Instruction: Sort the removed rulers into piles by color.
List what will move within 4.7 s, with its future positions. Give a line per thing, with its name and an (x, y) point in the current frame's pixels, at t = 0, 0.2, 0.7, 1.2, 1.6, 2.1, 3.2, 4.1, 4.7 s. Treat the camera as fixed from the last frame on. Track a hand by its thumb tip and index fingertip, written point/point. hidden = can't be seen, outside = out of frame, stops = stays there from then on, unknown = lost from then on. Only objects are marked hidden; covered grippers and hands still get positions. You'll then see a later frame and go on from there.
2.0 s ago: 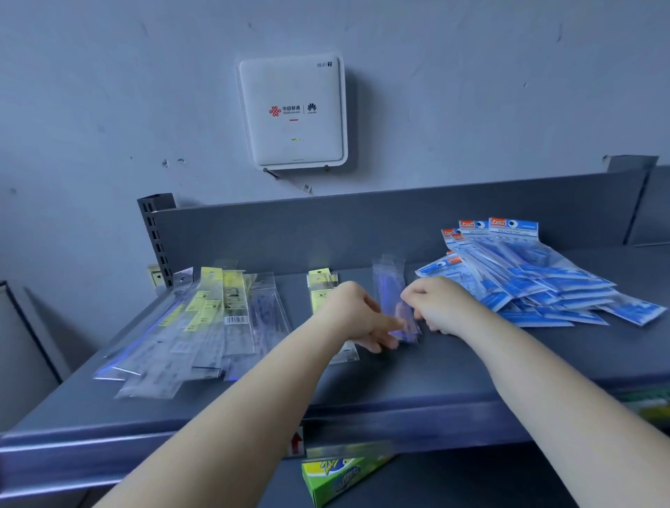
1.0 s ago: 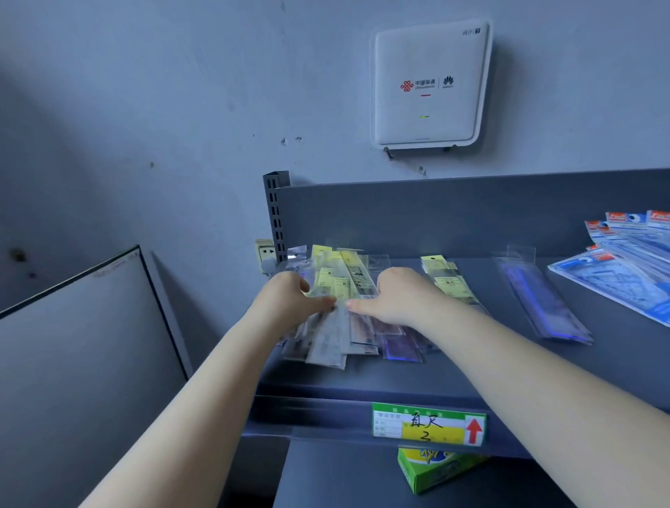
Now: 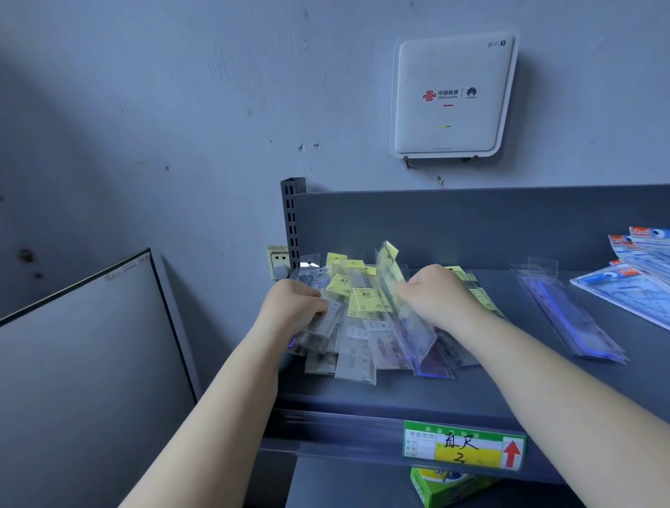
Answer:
clear ruler with yellow label: (406, 302) (415, 295) (411, 289) (445, 262) (483, 320) hidden hidden hidden hidden
clear ruler with yellow label: (331, 304) (319, 298) (309, 273) (331, 266) (423, 259) (496, 316) hidden hidden hidden
clear patterned ruler in sleeve: hidden hidden hidden hidden hidden hidden (335, 292) (357, 261) (491, 257)
clear ruler with yellow label: (358, 325) (358, 325) (358, 325) hidden hidden hidden (363, 312) (478, 283) (494, 317)
left hand: (319, 306)/(322, 302) (300, 298)/(315, 289) (299, 293)/(300, 274) (335, 289)/(324, 272) (421, 285)/(412, 269) (485, 287)/(468, 283) (339, 292)/(332, 292) (362, 261)/(355, 263) (478, 254)/(481, 261)
right hand: (403, 291)/(425, 293) (414, 298)/(432, 293) (404, 289)/(396, 294) (456, 276)/(440, 273) (491, 322)/(507, 311) (501, 301)/(501, 300) (360, 312)/(391, 318) (471, 281)/(489, 265) (557, 268)/(565, 280)

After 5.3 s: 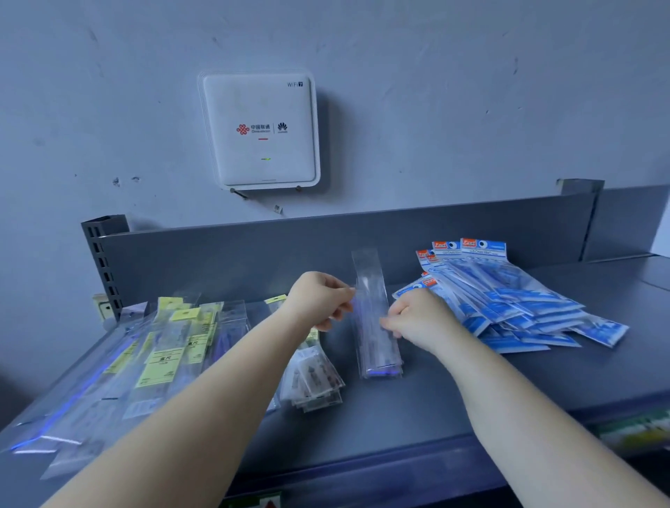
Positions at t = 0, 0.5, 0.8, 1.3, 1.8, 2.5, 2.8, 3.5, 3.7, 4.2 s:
clear ruler with yellow label: (159, 372) (159, 372) (159, 372) (159, 372) (169, 380) (202, 316) (266, 300) (305, 357) stops
clear patterned ruler in sleeve: hidden hidden hidden (88, 357) (61, 370) (68, 323) (131, 303) (298, 294) (344, 286) (357, 318)
left hand: (351, 290)/(353, 297) (218, 304)/(222, 307) (128, 337)/(129, 334) (91, 381)/(58, 378) (61, 388)/(28, 390) (43, 369)/(41, 358) (128, 342)/(121, 331) (299, 335)/(287, 328) (305, 312)/(307, 319) (261, 308)/(269, 311)
right hand: (391, 325)/(402, 331) (363, 326)/(369, 321) (302, 314)/(310, 302) (108, 394)/(170, 379) (147, 391)/(182, 378) (219, 320)/(223, 322) (282, 320)/(267, 310) (304, 303)/(305, 308) (353, 303)/(351, 309) (345, 315)/(349, 309)

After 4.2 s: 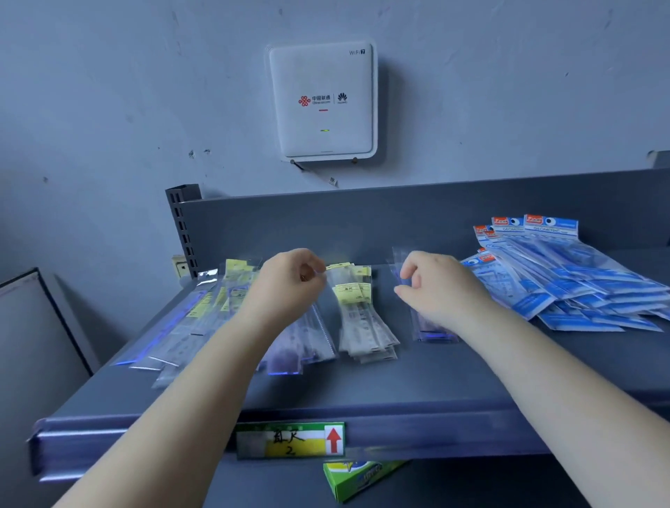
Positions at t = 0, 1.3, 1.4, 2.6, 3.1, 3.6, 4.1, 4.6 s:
clear patterned ruler in sleeve: (410, 285) (388, 297) (388, 297) hidden hidden hidden hidden hidden
purple ruler in sleeve: hidden (241, 284) (245, 270) (419, 282) hidden hidden hidden hidden
purple ruler in sleeve: (165, 323) (130, 291) (134, 274) (399, 245) (437, 265) (386, 283) stops
clear ruler with yellow label: hidden hidden hidden hidden (225, 317) (225, 317) (225, 317) (210, 316)
left hand: (319, 270)/(326, 273) (112, 310)/(124, 305) (124, 299)/(130, 299) (392, 286)/(384, 273) (431, 293)/(415, 285) (276, 291)/(266, 282) (225, 317)/(203, 304) (211, 308)/(202, 303)
right hand: (397, 282)/(402, 277) (250, 287)/(253, 289) (257, 274)/(254, 279) (428, 296)/(438, 279) (431, 276)/(425, 283) (363, 289)/(369, 280) (227, 325)/(271, 319) (236, 330)/(267, 315)

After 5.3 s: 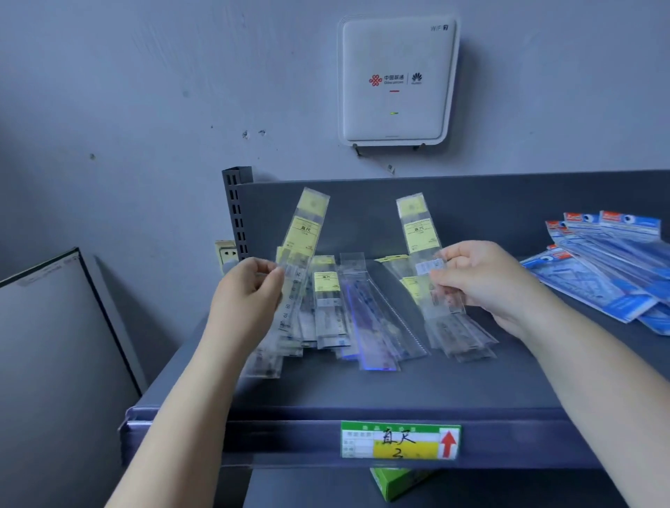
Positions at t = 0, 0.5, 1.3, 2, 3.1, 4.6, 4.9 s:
clear ruler with yellow label: (429, 257) (436, 306) hidden hidden hidden hidden hidden
clear ruler with yellow label: (294, 257) (396, 257) (442, 307) stops
clear ruler in sleeve: hidden hidden (395, 315) hidden (373, 276) (536, 320) hidden
clear patterned ruler in sleeve: hidden hidden hidden hidden (271, 243) (521, 245) (513, 288)
left hand: (275, 263)/(282, 278) (374, 271)/(385, 272) (376, 290)/(362, 284) (342, 306)/(301, 289) (245, 278)/(256, 274) (512, 291)/(505, 275) (450, 266)/(444, 264)
right hand: (435, 279)/(428, 264) (436, 308)/(453, 298) (438, 300)/(438, 298) (345, 327)/(391, 316) (365, 265)/(371, 274) (513, 253)/(510, 258) (516, 293)/(528, 300)

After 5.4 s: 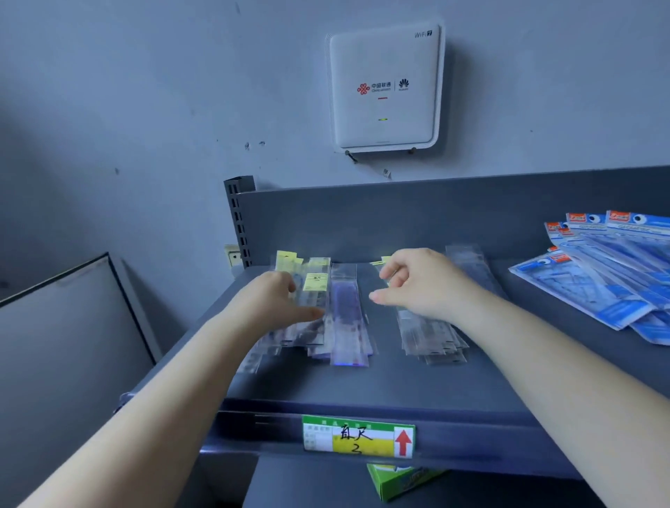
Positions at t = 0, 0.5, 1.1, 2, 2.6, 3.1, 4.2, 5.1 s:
purple ruler in sleeve: (347, 316) (347, 316) (349, 309) (424, 239) (497, 250) (475, 289) stops
clear ruler with yellow label: (312, 296) (312, 296) (274, 290) (324, 252) (416, 271) (421, 303) stops
purple ruler in sleeve: hidden hidden hidden hidden (360, 336) (360, 336) (336, 311) (325, 269)
left hand: (323, 309)/(295, 294) (306, 312)/(275, 302) (282, 297)/(253, 300) (319, 291)/(316, 283) (421, 299)/(410, 302) (409, 298)/(387, 311) (289, 307)/(262, 307) (246, 314)/(247, 316)
right hand: (365, 295)/(378, 279) (320, 324)/(351, 321) (337, 315)/(350, 318) (422, 264)/(415, 261) (491, 263)/(489, 269) (483, 287)/(493, 279) (330, 315)/(349, 298) (347, 292)/(341, 293)

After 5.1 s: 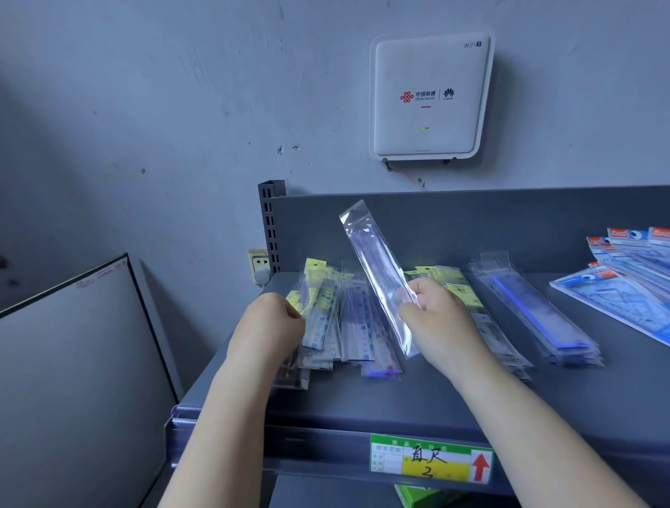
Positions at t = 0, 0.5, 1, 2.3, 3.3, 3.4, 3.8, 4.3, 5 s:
purple ruler in sleeve: (381, 279) (430, 256) (540, 268) hidden hidden hidden hidden hidden hidden
clear patterned ruler in sleeve: (321, 309) (316, 262) (435, 268) (544, 304) (541, 305) (541, 305) (541, 305) (541, 305) hidden
clear patterned ruler in sleeve: (356, 319) (356, 319) (356, 319) (356, 319) (355, 304) (359, 304) (369, 296) (387, 241) (535, 267)
clear patterned ruler in sleeve: hidden hidden hidden hidden (321, 310) (316, 310) (314, 292) (340, 245) (485, 242)
left hand: (289, 322)/(293, 325) (295, 287)/(300, 295) (411, 294)/(413, 304) (506, 309)/(521, 315) (328, 318)/(296, 327) (324, 317)/(295, 329) (292, 303)/(286, 309) (307, 297)/(315, 285) (491, 277)/(484, 274)
right hand: (404, 304)/(396, 303) (428, 301)/(431, 291) (538, 299)/(536, 293) (552, 309)/(565, 329) (329, 343)/(381, 338) (342, 336)/(386, 333) (390, 300)/(395, 313) (411, 288)/(407, 279) (559, 303)/(556, 293)

